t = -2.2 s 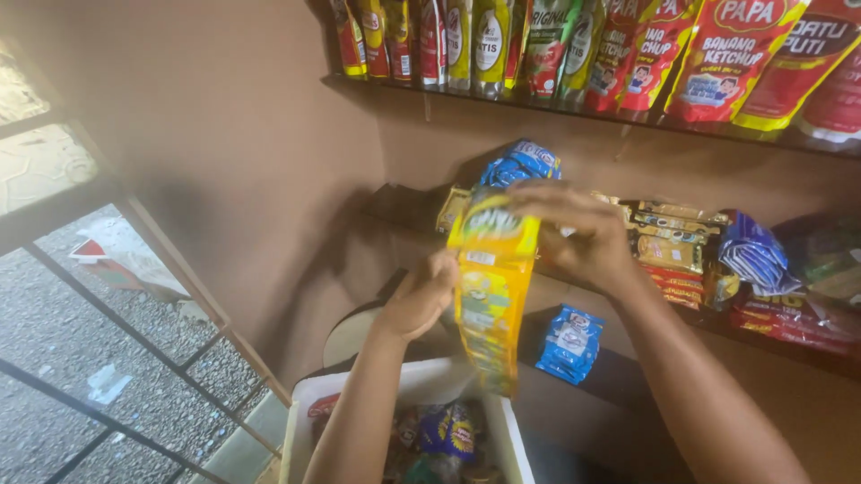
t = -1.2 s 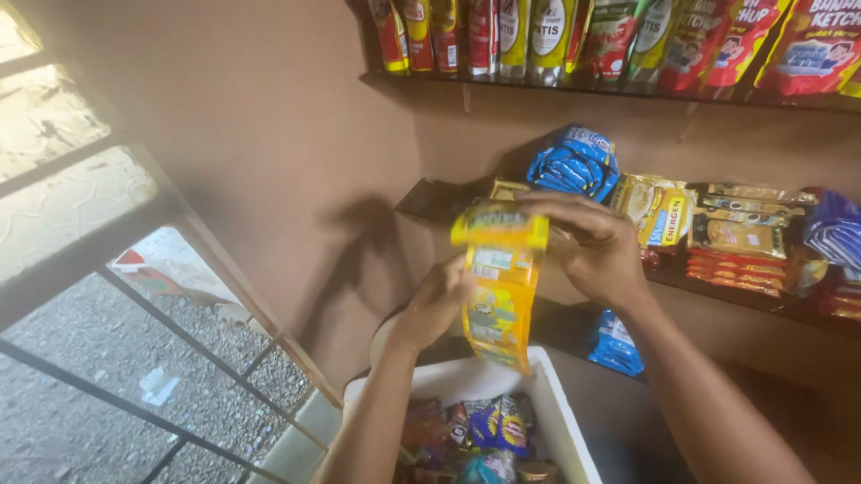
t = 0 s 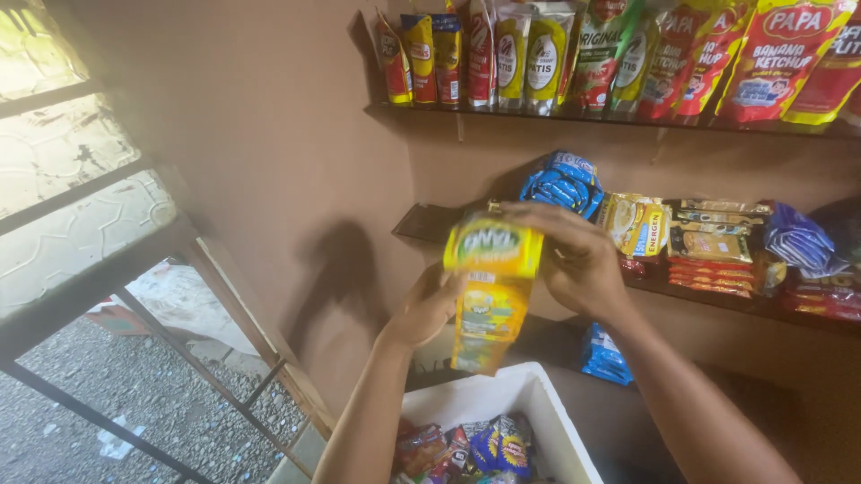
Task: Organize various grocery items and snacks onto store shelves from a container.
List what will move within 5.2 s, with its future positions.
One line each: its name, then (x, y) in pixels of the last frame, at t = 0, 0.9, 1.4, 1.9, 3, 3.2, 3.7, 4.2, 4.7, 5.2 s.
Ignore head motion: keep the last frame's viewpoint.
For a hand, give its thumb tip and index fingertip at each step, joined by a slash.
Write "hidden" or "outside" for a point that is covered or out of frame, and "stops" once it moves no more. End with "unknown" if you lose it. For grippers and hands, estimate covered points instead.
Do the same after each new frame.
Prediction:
yellow-orange Tang sachet strip: (491, 285) (554, 256) (574, 292) (559, 253) (508, 233) (521, 239) (623, 223) (585, 259) (471, 244) (458, 209)
left hand: (466, 268)/(484, 266) (520, 255)/(514, 239) (551, 280)/(544, 250) (518, 269)/(532, 261) (517, 247)/(496, 215) (513, 251)/(494, 213) (572, 241)/(554, 194) (525, 265)/(516, 242) (456, 265)/(445, 248) (458, 234)/(453, 212)
right hand: (530, 244)/(510, 221) (566, 248)/(565, 199) (591, 244)/(572, 225) (564, 249)/(573, 201) (534, 268)/(521, 201) (541, 268)/(532, 198) (601, 263)/(641, 150) (565, 295)/(592, 217) (478, 280)/(481, 236) (476, 246)/(473, 237)

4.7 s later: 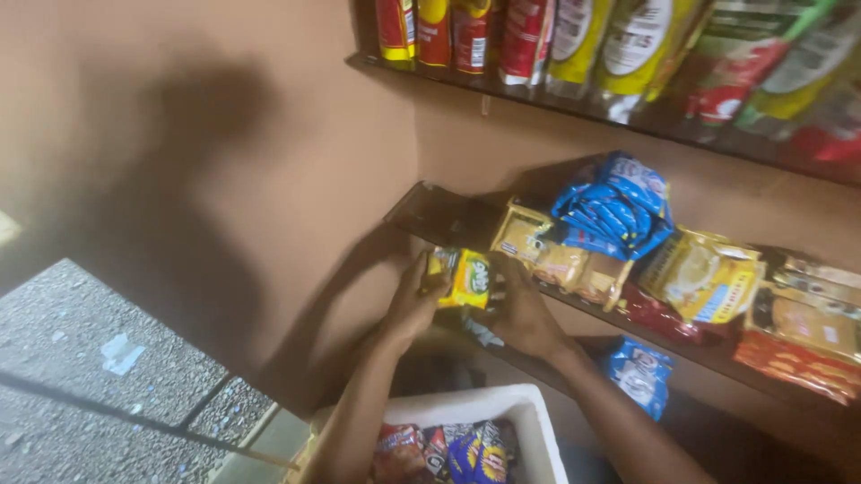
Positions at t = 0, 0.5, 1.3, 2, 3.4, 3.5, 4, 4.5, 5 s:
yellow-orange Tang sachet strip: (461, 278) (464, 199) hidden hidden hidden hidden (500, 269) stops
yellow Magic Sarap sachet strip: hidden hidden hidden hidden (466, 462) (474, 450) (525, 453) outside outside
left hand: (446, 279)/(437, 251) (462, 220)/(459, 191) (437, 342)/(435, 328) outside outside/(449, 461) outside/(460, 458) outside/(516, 468) (533, 440)/(547, 423) outside/(591, 425)
right hand: (469, 311)/(482, 254) (480, 244)/(478, 231) (441, 347)/(437, 338) outside (469, 480)/(468, 468) (475, 467)/(471, 448) (551, 419)/(547, 388) (617, 433)/(587, 418) outside/(649, 425)

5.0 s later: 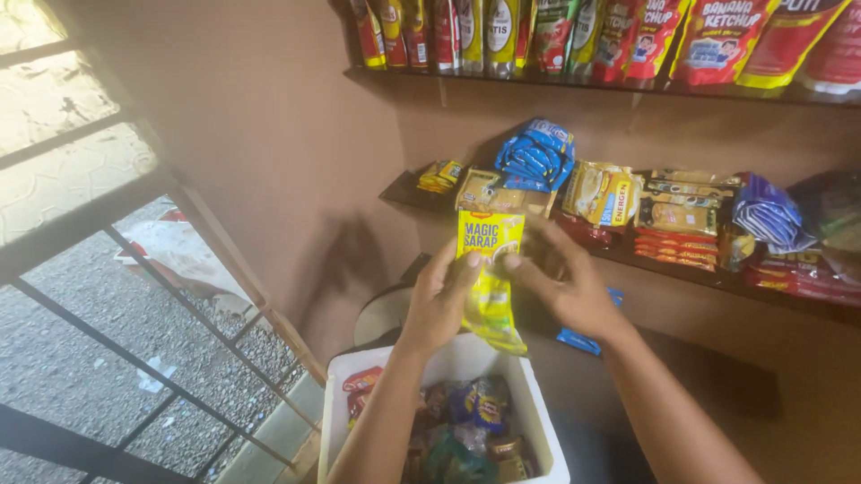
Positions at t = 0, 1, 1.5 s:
yellow Magic Sarap sachet strip: (490, 276) (512, 293) (502, 284)
left hand: (478, 256)/(485, 235) (505, 265)/(490, 206) (469, 262)/(499, 250)
right hand: (510, 261)/(507, 216) (552, 256)/(550, 206) (543, 244)/(530, 225)

